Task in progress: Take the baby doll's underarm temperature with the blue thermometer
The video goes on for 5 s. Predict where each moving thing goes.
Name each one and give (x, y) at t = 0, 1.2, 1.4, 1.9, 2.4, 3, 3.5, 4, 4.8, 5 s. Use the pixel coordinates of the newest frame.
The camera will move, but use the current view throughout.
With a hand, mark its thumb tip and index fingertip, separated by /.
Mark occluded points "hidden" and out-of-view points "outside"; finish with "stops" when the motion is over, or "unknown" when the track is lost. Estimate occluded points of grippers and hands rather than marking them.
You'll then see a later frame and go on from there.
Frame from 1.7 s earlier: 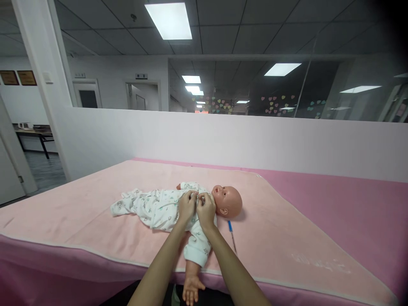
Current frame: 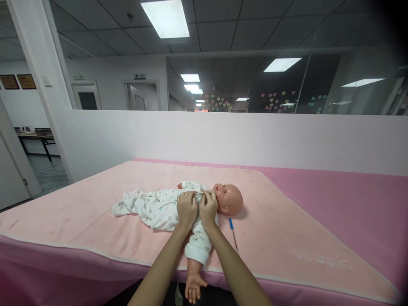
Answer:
left hand: (194, 198)/(198, 194) (189, 198)/(191, 198) (187, 196)/(189, 196) (187, 200)/(190, 197) (187, 199)/(190, 200) (186, 200)/(187, 199) (186, 200)/(189, 198) (189, 202)/(193, 201) (175, 200)/(177, 199) (175, 201)/(177, 200)
right hand: (206, 195)/(201, 190) (206, 196)/(201, 194) (203, 197)/(199, 194) (198, 197)/(195, 197) (198, 197)/(195, 197) (195, 199)/(194, 198) (192, 199)/(193, 200) (194, 200)/(194, 201) stops

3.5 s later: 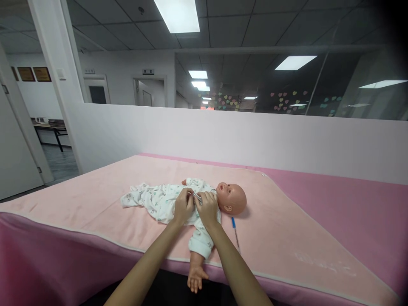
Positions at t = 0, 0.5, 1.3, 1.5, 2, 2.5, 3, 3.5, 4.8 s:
left hand: (191, 195)/(194, 194) (194, 198)/(197, 197) (180, 195)/(182, 195) (180, 195)/(182, 195) (181, 196)/(183, 196) (182, 194)/(184, 193) (183, 198)/(185, 195) stops

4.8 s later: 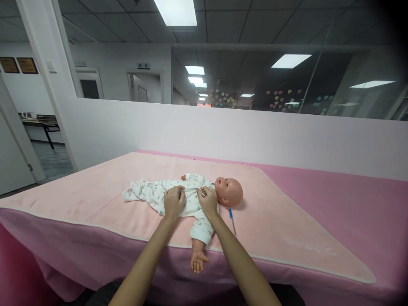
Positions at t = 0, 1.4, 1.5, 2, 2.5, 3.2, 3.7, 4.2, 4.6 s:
left hand: (183, 192)/(185, 190) (182, 189)/(179, 182) (182, 189)/(179, 183) (179, 190)/(180, 183) (180, 189)/(180, 184) (177, 189)/(179, 186) (174, 189)/(175, 184) (174, 193)/(176, 185) (180, 194)/(187, 188)
right hand: (200, 189)/(199, 193) (200, 189)/(200, 192) (201, 189)/(200, 192) (200, 188)/(200, 192) (201, 188)/(200, 192) (200, 189)/(200, 193) (205, 191)/(201, 190) (209, 192)/(204, 186) (234, 222)/(230, 220)

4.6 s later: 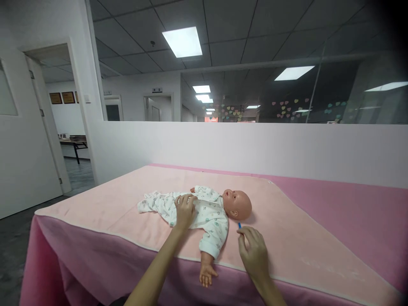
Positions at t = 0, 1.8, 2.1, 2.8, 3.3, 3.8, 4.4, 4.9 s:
blue thermometer: (242, 233) (215, 198) (214, 195) hidden hidden hidden hidden hidden
right hand: (242, 235)/(238, 233) (220, 197)/(219, 191) (216, 199)/(213, 193) (217, 199)/(212, 193) (215, 198)/(211, 195) (216, 200)/(211, 194) (217, 203)/(213, 202) (247, 192)/(244, 195)

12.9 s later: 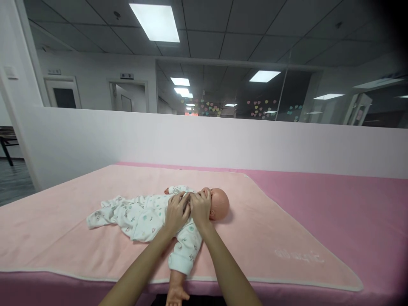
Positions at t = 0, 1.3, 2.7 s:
blue thermometer: hidden (189, 196) (201, 194)
right hand: (193, 196)/(190, 198) (206, 197)/(201, 190) (219, 195)/(219, 191)

